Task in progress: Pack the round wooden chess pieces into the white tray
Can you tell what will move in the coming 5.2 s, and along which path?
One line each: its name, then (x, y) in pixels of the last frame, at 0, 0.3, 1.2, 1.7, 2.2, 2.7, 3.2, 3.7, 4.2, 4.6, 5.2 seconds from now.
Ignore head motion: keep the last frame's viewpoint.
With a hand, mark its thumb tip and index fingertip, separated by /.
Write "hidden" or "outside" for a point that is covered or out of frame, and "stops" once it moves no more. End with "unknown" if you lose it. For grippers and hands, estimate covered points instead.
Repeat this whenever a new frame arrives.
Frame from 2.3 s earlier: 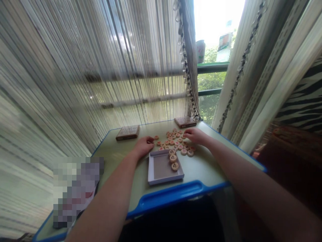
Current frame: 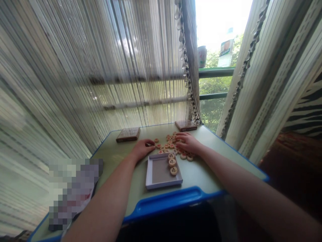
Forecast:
round wooden chess piece: hidden hidden hidden hidden hidden hidden (177, 145) (178, 138) (172, 139) (170, 142) (169, 142)
left hand: (157, 147)/(155, 145) (157, 147)/(155, 146) (156, 145)/(156, 145) (156, 144)/(156, 144) (156, 145)/(155, 144) (156, 145)/(156, 144) (155, 144)/(155, 144) (153, 142)/(154, 141) (168, 146)/(167, 139) (170, 147)/(171, 142) (171, 145)/(170, 141)
right hand: (177, 143)/(174, 141) (176, 144)/(174, 146) (188, 138)/(184, 138) (184, 140)/(182, 139) (183, 141)/(180, 140) (180, 142)/(176, 138) (176, 145)/(175, 144) (177, 139)/(177, 138) (173, 141)/(174, 138) (171, 143)/(173, 141) (171, 147)/(169, 141)

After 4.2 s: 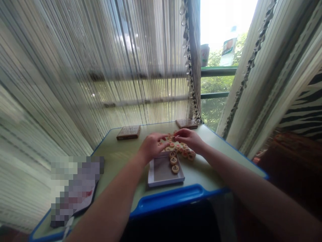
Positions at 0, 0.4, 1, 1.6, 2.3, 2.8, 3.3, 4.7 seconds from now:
round wooden chess piece: (174, 137) (172, 140) (171, 140) (177, 136) (180, 163) (176, 165) (176, 167) (181, 153)
left hand: (170, 144)/(169, 137) (172, 144)/(173, 139) (173, 143)/(172, 139) (164, 146)/(165, 145) (148, 146)/(148, 145) (153, 149)/(154, 149) (154, 150)/(155, 150) (150, 156)/(156, 151)
right hand: (175, 139)/(176, 136) (174, 141)/(175, 139) (173, 145)/(171, 138) (177, 139)/(177, 136) (180, 169)/(179, 164) (177, 171)/(175, 164) (176, 172)/(175, 167) (184, 158)/(176, 150)

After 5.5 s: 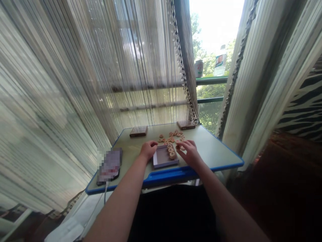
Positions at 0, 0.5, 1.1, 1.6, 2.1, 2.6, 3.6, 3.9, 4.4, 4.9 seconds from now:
round wooden chess piece: (178, 147) (175, 154) (172, 152) (164, 148) (165, 158) (167, 161) (171, 159) stops
left hand: (156, 146)/(158, 145) (157, 147)/(158, 146) (171, 151)/(172, 151) (164, 149)/(165, 149) (163, 155)/(164, 156) (167, 158)/(168, 161) (170, 159)/(170, 162) stops
right hand: (177, 150)/(176, 146) (174, 158)/(174, 154) (174, 156)/(173, 153) (180, 150)/(179, 144) (180, 155)/(177, 150) (177, 164)/(174, 151) stops

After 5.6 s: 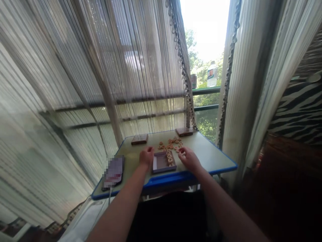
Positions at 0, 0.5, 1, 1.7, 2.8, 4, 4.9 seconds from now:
round wooden chess piece: hidden hidden hidden (180, 144) (167, 145) (178, 143) (174, 148)
left hand: (154, 147)/(154, 149) (160, 140)/(160, 141) (159, 139)/(159, 144) (157, 139)/(158, 144) (168, 144)/(169, 145) (167, 144)/(168, 149) (155, 148)/(159, 144)
right hand: (179, 153)/(179, 151) (179, 137)/(179, 138) (179, 143)/(182, 143) (180, 144)/(181, 144) (169, 148)/(167, 145) (177, 143)/(178, 143) (174, 149)/(172, 150)

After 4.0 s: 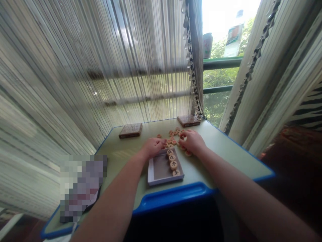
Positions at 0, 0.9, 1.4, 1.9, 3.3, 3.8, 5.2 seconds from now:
round wooden chess piece: (182, 137) (177, 144) (177, 144) (178, 146) (176, 169) (175, 169) (177, 172)
left hand: (167, 140)/(168, 146) (150, 144)/(156, 138) (151, 143)/(157, 140) (151, 141)/(155, 139) (147, 148)/(148, 149) (148, 148)/(149, 149) (153, 137)/(153, 139)
right hand: (181, 138)/(181, 137) (177, 146)/(174, 147) (177, 147)/(173, 145) (178, 150)/(175, 148) (176, 176)/(173, 170) (177, 173)/(174, 168) (178, 133)/(179, 132)

